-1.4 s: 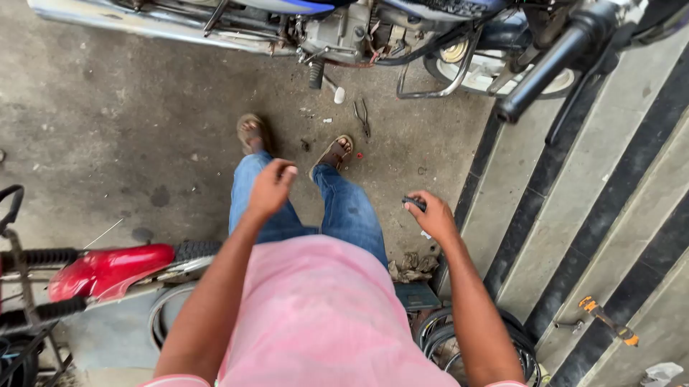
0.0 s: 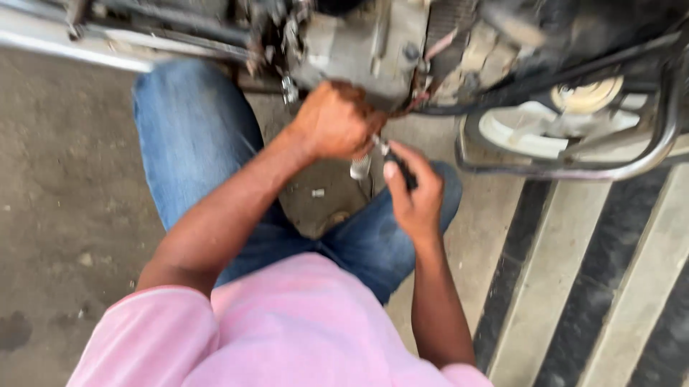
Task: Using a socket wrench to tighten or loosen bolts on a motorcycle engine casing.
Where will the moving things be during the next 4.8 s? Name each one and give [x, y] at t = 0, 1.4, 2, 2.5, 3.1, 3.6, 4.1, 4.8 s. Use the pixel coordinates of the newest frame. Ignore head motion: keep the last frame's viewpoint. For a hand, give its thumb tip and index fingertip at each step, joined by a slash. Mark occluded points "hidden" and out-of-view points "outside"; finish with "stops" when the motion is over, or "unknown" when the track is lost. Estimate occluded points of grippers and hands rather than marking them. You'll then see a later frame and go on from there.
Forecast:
socket wrench with black ribbed grip: [395, 162] [353, 161] [351, 147] [349, 159] [350, 155] [375, 129] [364, 124] [366, 141]
left hand: [368, 136]/[366, 122] [359, 109]/[349, 102] [358, 104]/[349, 94] [363, 101]/[353, 98] [363, 106]/[360, 96] [359, 115]/[351, 95] [359, 109]/[346, 91] [356, 131]/[347, 115]
right hand: [390, 170]/[392, 150] [339, 168]/[348, 155] [343, 148]/[340, 158] [360, 147]/[339, 150] [337, 152]/[348, 146] [362, 134]/[371, 126] [365, 126]/[365, 146] [348, 147]/[368, 125]

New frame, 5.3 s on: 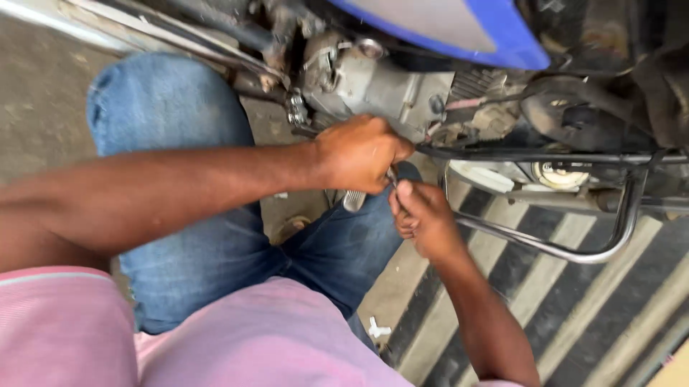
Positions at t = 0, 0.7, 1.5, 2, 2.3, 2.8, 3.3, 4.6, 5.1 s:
socket wrench with black ribbed grip: [397, 186] [401, 195] [400, 191] [397, 193] [403, 200] [416, 192] [403, 192] stops
left hand: [381, 177]/[385, 163] [378, 190]/[373, 178] [380, 180]/[367, 175] [383, 183]/[380, 178] [391, 194]/[380, 186] [399, 191]/[398, 190] [387, 183]/[379, 176] [382, 177]/[388, 172] [381, 179]/[380, 172]
right hand: [406, 182]/[399, 207] [383, 204]/[413, 181] [415, 189]/[397, 209] [396, 210]/[414, 186] [403, 215]/[416, 196] [433, 193]/[408, 203] [397, 196]/[418, 184] [389, 201]/[412, 194] [419, 195]/[392, 205]

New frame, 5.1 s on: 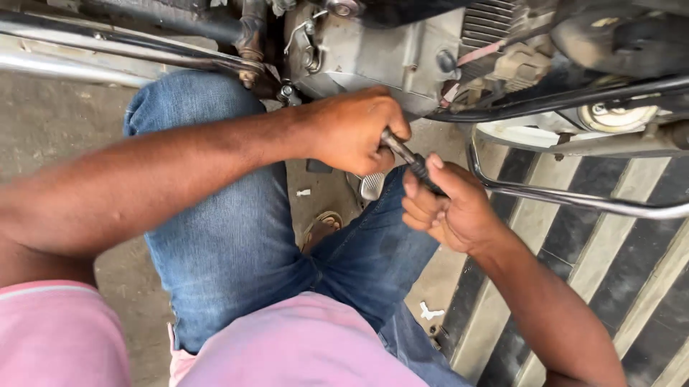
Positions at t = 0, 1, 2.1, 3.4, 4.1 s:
socket wrench with black ribbed grip: [413, 162] [401, 164] [406, 158] [404, 158] [401, 153]
left hand: [387, 155]/[384, 147] [383, 153]/[369, 143] [381, 157]/[378, 153] [385, 165]/[385, 155] [379, 150]/[388, 136]
right hand: [432, 164]/[407, 181] [425, 159]/[398, 178] [418, 161]/[406, 154] [388, 164]/[412, 145] [414, 127]/[394, 173]

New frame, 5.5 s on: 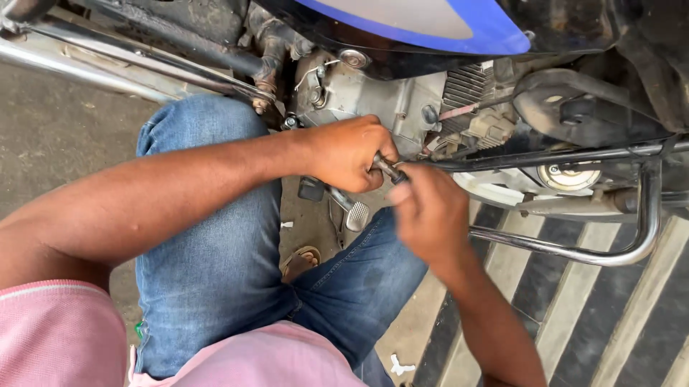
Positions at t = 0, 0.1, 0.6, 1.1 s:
left hand: [373, 175]/[374, 173] [372, 176]/[370, 177] [389, 170]/[384, 154] [383, 158]/[381, 150]
right hand: [398, 175]/[397, 175] [380, 192]/[407, 167] [393, 180]/[399, 178] [409, 153]/[395, 184]

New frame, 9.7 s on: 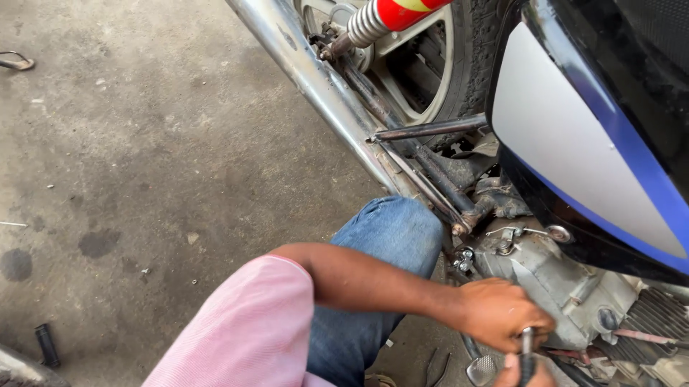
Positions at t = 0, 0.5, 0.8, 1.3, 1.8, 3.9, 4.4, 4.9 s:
socket wrench with black ribbed grip: [526, 358] [529, 351] [542, 343] [538, 362] [541, 358] [534, 350] [552, 338] [550, 359]
left hand: [525, 348]/[530, 339] [529, 344]/[535, 327] [536, 339]/[547, 324] [535, 333]/[539, 333] [524, 342]/[531, 334] [520, 351]/[529, 340] [541, 349]/[559, 346] [530, 368]/[558, 352]
right hand: [515, 357]/[525, 367] [552, 346]/[515, 359] [571, 344]/[531, 353] outside/[584, 370] [534, 348]/[564, 354] unknown

